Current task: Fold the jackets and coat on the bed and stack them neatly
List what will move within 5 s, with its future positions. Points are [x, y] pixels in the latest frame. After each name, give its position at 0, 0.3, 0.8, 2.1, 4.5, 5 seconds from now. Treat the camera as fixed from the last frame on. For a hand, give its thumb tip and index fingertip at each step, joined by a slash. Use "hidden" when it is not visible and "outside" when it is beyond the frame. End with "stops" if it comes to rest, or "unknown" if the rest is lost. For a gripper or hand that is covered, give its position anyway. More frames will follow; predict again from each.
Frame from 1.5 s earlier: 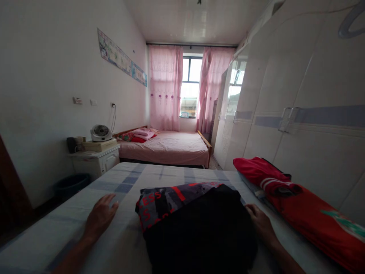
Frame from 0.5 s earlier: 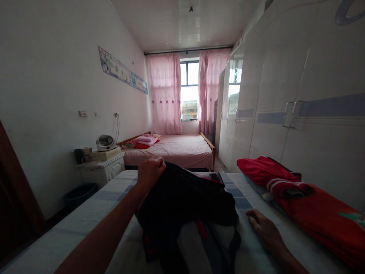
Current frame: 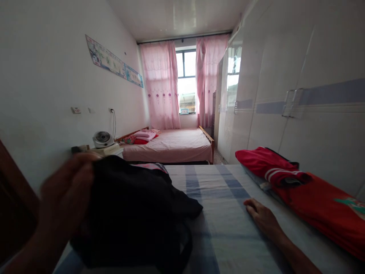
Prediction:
black jacket with red pattern: [134, 209] [129, 224] [103, 185] [101, 202] [68, 227] [68, 227]
orange jacket with green print: [328, 207] [328, 207] [328, 207] [328, 207] hidden [185, 227]
left hand: [101, 170]/[111, 162] [137, 195]/[127, 183] [66, 131]/[51, 121] [125, 227]/[131, 211] [172, 220]/[177, 210] unknown

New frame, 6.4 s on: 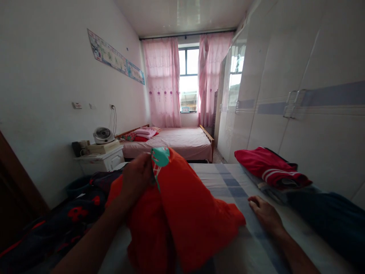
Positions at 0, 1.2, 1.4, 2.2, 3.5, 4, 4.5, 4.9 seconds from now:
orange jacket with green print: [174, 209] [100, 205] [89, 205] [91, 210] stops
teal jacket with white stripes: [331, 221] [331, 221] [331, 221] [331, 221] hidden hidden [216, 215] [216, 218]

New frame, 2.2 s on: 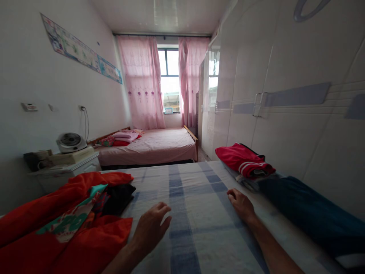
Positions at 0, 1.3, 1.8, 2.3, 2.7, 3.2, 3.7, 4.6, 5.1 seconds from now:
teal jacket with white stripes: [314, 213] hidden hidden [199, 213] [199, 216] [201, 222] [190, 184] [184, 222] [170, 183]
left hand: [167, 217]/[171, 213] [167, 218]/[172, 220] [167, 219]/[172, 220] unknown

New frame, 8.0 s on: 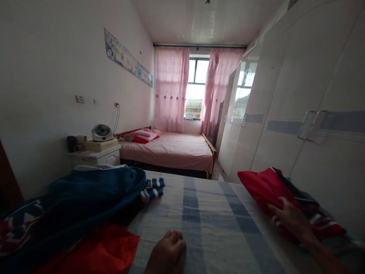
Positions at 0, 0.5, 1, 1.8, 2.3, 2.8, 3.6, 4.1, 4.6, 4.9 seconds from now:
red jacket with white stripes: [282, 202] [233, 252] [221, 269] outside [195, 211] [184, 215] [153, 194] [123, 196] [93, 198] [71, 200]
left hand: [180, 252]/[185, 254] [174, 228]/[177, 214] [182, 231]/[181, 223] [176, 247]/[178, 239] [190, 138]/[194, 138] [189, 144]/[190, 146] [155, 145]/[152, 143] unknown
right hand: [268, 201]/[274, 200] [258, 213]/[262, 219] [274, 237]/[267, 248] [268, 241]/[265, 250] stops

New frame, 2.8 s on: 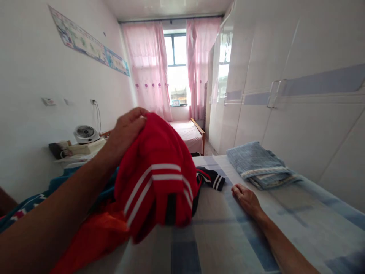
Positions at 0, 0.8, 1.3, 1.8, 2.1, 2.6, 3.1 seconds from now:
red jacket with white stripes: [157, 175] [139, 172] [114, 179] [88, 186] [69, 191] [70, 195] [65, 198]
left hand: [150, 124]/[153, 126] [131, 133]/[128, 131] unknown

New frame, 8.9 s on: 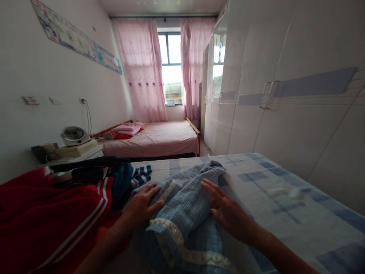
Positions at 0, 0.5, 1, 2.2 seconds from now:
light blue plaid coat: [182, 217] [209, 224] [198, 222] [197, 205]
left hand: [161, 198]/[160, 185] [149, 185]/[153, 185] [149, 231]/[149, 234] [154, 171]/[149, 165]
right hand: [218, 211]/[203, 186] [257, 196]/[249, 190] [274, 208]/[266, 204] unknown

